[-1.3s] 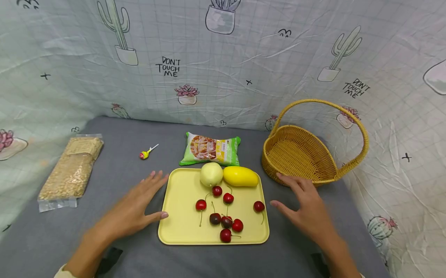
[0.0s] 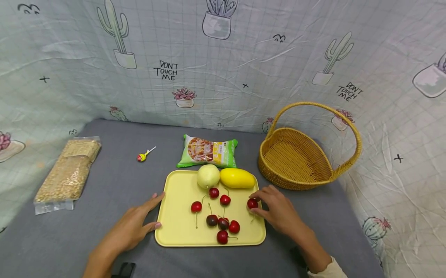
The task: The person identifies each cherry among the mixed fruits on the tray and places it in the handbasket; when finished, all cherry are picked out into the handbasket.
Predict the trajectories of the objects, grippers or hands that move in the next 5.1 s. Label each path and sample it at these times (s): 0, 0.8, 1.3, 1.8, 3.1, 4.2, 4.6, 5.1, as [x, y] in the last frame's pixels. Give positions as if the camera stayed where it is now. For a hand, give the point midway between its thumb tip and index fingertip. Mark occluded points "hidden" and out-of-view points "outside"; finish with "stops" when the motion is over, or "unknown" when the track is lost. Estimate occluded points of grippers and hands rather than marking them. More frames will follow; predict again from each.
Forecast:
red cherry: [252, 204] [264, 168] [273, 151] [275, 145] [272, 155] hidden hidden [270, 154]
right hand: [249, 207] [263, 171] [272, 151] [273, 146] [269, 155] [265, 144] [245, 161] [229, 192]

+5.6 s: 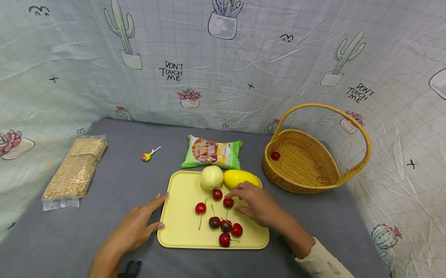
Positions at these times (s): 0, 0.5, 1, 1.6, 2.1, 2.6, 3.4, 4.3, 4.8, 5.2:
deep red cherry: [229, 202] [229, 203] [232, 204] [236, 194] [247, 174] [262, 157] [281, 148] [285, 147] [285, 151] [286, 151]
right hand: [228, 206] [228, 209] [230, 209] [233, 199] [245, 178] [260, 161] [280, 148] [283, 147] [282, 151] [284, 152]

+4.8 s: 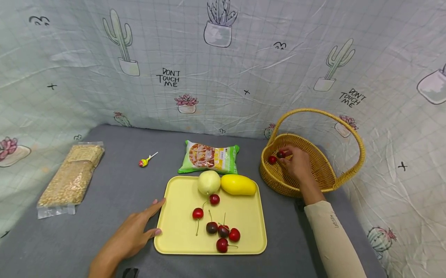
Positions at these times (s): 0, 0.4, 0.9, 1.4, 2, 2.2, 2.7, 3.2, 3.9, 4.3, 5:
bright red cherry: [234, 235] [234, 235] [234, 235] [234, 235] [234, 235] [234, 235] [234, 235] [234, 235] [234, 237] [233, 237] [234, 221]
right hand: [279, 155] [280, 156] [280, 156] [278, 149] [262, 165] [258, 171] [245, 198] [237, 223] [232, 239] [232, 240] [233, 224]

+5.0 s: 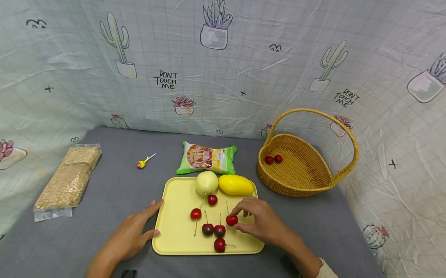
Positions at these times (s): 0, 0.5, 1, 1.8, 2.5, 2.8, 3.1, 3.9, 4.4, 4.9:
bright red cherry: [231, 220] [242, 198] [250, 177] [268, 158] [275, 156] [275, 156] [276, 160] [277, 163] stops
right hand: [231, 223] [240, 202] [251, 181] [267, 160] [274, 156] [275, 156] [275, 160] [275, 161] [280, 150] [275, 154]

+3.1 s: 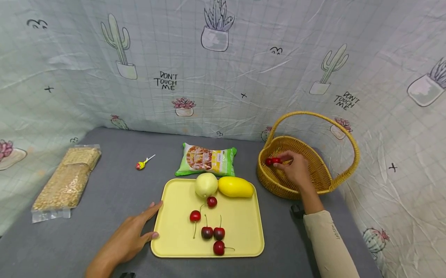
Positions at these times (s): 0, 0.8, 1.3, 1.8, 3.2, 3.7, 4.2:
right hand: [275, 162] [275, 163] [280, 152] [275, 156] [225, 215] [219, 231] [215, 234]

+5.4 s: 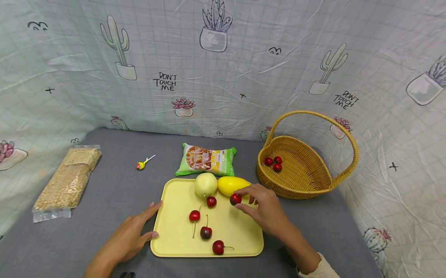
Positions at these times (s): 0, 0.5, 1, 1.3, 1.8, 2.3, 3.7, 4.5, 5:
dark red-black cherry: [236, 199] [247, 188] [261, 176] [269, 168] [278, 159] [285, 153] [286, 161] stops
right hand: [234, 202] [247, 192] [261, 179] [268, 172] [278, 160] [284, 153] [286, 158] [298, 141] [281, 148]

